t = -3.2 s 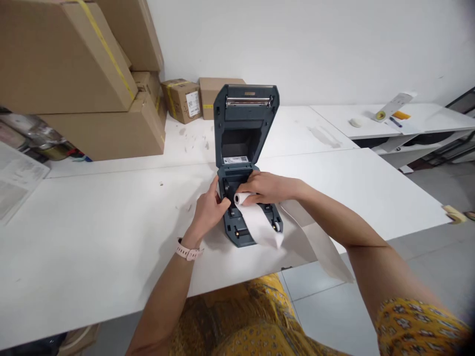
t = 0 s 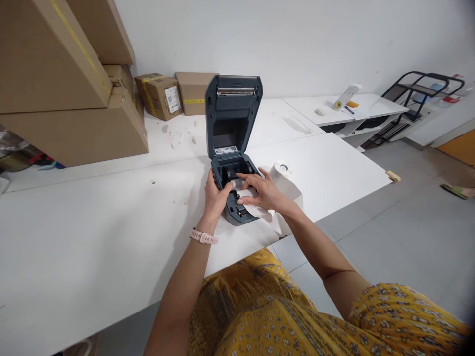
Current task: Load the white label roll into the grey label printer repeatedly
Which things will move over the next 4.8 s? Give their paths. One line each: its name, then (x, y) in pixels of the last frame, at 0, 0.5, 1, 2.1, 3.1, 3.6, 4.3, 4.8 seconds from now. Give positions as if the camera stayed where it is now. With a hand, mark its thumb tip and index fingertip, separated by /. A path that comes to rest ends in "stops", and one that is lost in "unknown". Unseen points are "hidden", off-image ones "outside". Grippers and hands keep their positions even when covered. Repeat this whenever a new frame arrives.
grey label printer: (234, 160) (234, 159) (234, 158) (238, 159) (247, 180) (247, 180) (244, 185) (243, 183)
left hand: (230, 182)/(215, 165) (231, 182)/(216, 166) (233, 182)/(216, 166) (204, 143)/(186, 135) (252, 204)/(258, 188) (258, 217)/(260, 202) (278, 222)/(273, 231) (218, 204)/(225, 211)
right hand: (236, 201)/(243, 192) (236, 200)/(244, 192) (237, 209)/(240, 190) (294, 237)/(282, 216) (308, 218)/(297, 207) (283, 188)/(254, 177) (282, 188)/(253, 181) (257, 201)/(251, 194)

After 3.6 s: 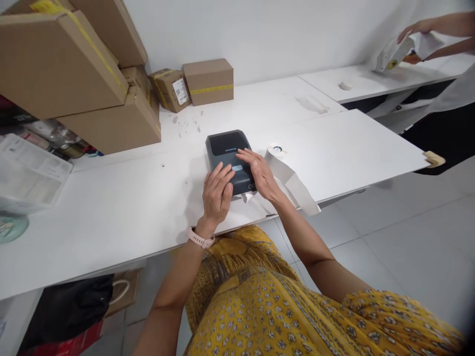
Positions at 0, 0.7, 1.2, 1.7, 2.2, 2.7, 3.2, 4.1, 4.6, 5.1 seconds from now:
grey label printer: (232, 162) (231, 167) (231, 165) (235, 164) (229, 151) stops
small white label roll: (229, 166) (229, 166) (229, 166) (229, 166) (229, 166) (229, 166) (228, 169) (254, 145) (253, 150) (253, 150)
large white label roll: (276, 155) (276, 155) (276, 155) (276, 155) (276, 155) (276, 155) (276, 155) (276, 155) (277, 156) (251, 158)
left hand: (230, 191)/(237, 180) (255, 198)/(254, 207) (198, 180)/(207, 187) (213, 187)/(208, 172) (210, 157)/(206, 154) (220, 163)/(209, 155) (214, 166)/(210, 153) stops
right hand: (252, 165)/(233, 158) (252, 166)/(233, 162) (234, 179)/(234, 175) (265, 177)/(257, 159) (239, 77)/(233, 60) (229, 125)/(226, 127) (233, 169)/(219, 171) (253, 152)/(249, 144) (281, 160)/(270, 150) unknown

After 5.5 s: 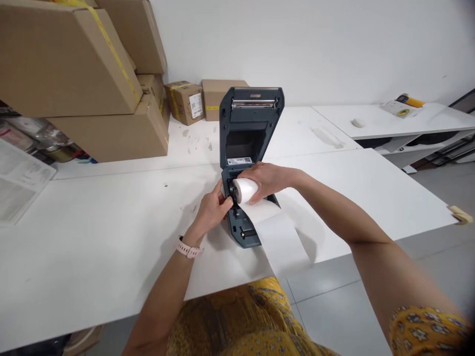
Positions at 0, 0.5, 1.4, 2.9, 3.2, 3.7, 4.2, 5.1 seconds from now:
grey label printer: (247, 170) (247, 171) (248, 172) (252, 175) (259, 195) (257, 199) (255, 195) (258, 199)
left hand: (230, 198)/(225, 178) (230, 198)/(224, 177) (231, 197)/(224, 178) (237, 242)/(225, 219) (230, 248)/(224, 229) (261, 264)/(260, 270) (273, 262)/(270, 270) (244, 244)/(230, 212)
right hand: (249, 205)/(241, 189) (253, 222)/(240, 204) (250, 258)/(242, 224) (299, 52)/(256, 82) (300, 180)/(270, 173) (283, 222)/(269, 207) (283, 222)/(266, 209) (290, 222)/(277, 201)

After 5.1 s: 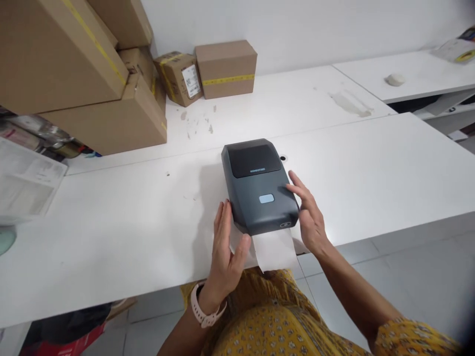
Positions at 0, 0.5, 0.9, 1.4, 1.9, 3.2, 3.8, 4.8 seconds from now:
grey label printer: (259, 186) (257, 189) (258, 188) (260, 187) (262, 175) (250, 161) (250, 156) (251, 154)
left hand: (244, 233)/(229, 201) (245, 234)/(225, 203) (251, 234)/(227, 206) (246, 233)/(227, 208) (222, 211)/(221, 184) (234, 185)/(225, 172) stops
right hand: (295, 211)/(281, 187) (290, 219)/(282, 187) (290, 219)/(285, 187) (297, 215)/(293, 187) (317, 198)/(303, 148) (281, 89)/(269, 63) (249, 99)/outside (254, 192)/(232, 165)

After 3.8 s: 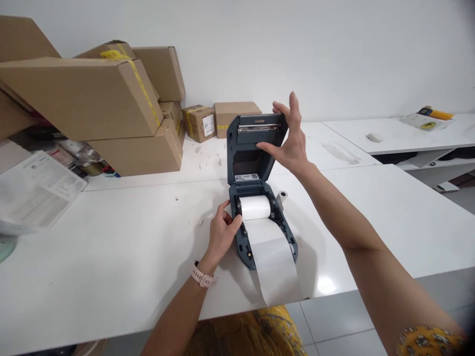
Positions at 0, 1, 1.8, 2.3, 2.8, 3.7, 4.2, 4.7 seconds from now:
small white label roll: (282, 198) (282, 198) (282, 198) (281, 194) (257, 212) (247, 212) (251, 218) (252, 218)
large white label roll: (255, 208) (253, 210) (314, 211) stops
right hand: (259, 148)/(296, 90) (258, 223)/(239, 196) (323, 213)/(315, 188) (280, 204)/(275, 196) (261, 217)/(261, 208) (266, 245)/(253, 235) (264, 271)/(252, 247) (268, 273)/(252, 251)

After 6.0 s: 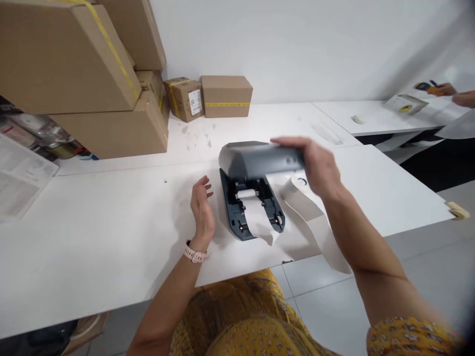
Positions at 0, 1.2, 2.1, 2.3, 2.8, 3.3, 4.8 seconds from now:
grey label printer: hidden (254, 194) (253, 193) (254, 194) (252, 183) (247, 167) (248, 170)
small white label roll: (246, 194) (246, 194) (246, 194) (246, 194) (246, 194) (246, 194) (289, 159)
left hand: (201, 185)/(208, 176) (273, 235)/(281, 254) (214, 188)/(220, 194) (220, 195)/(222, 194) (233, 201)/(224, 190) (231, 205)/(237, 194) (228, 197)/(235, 201)

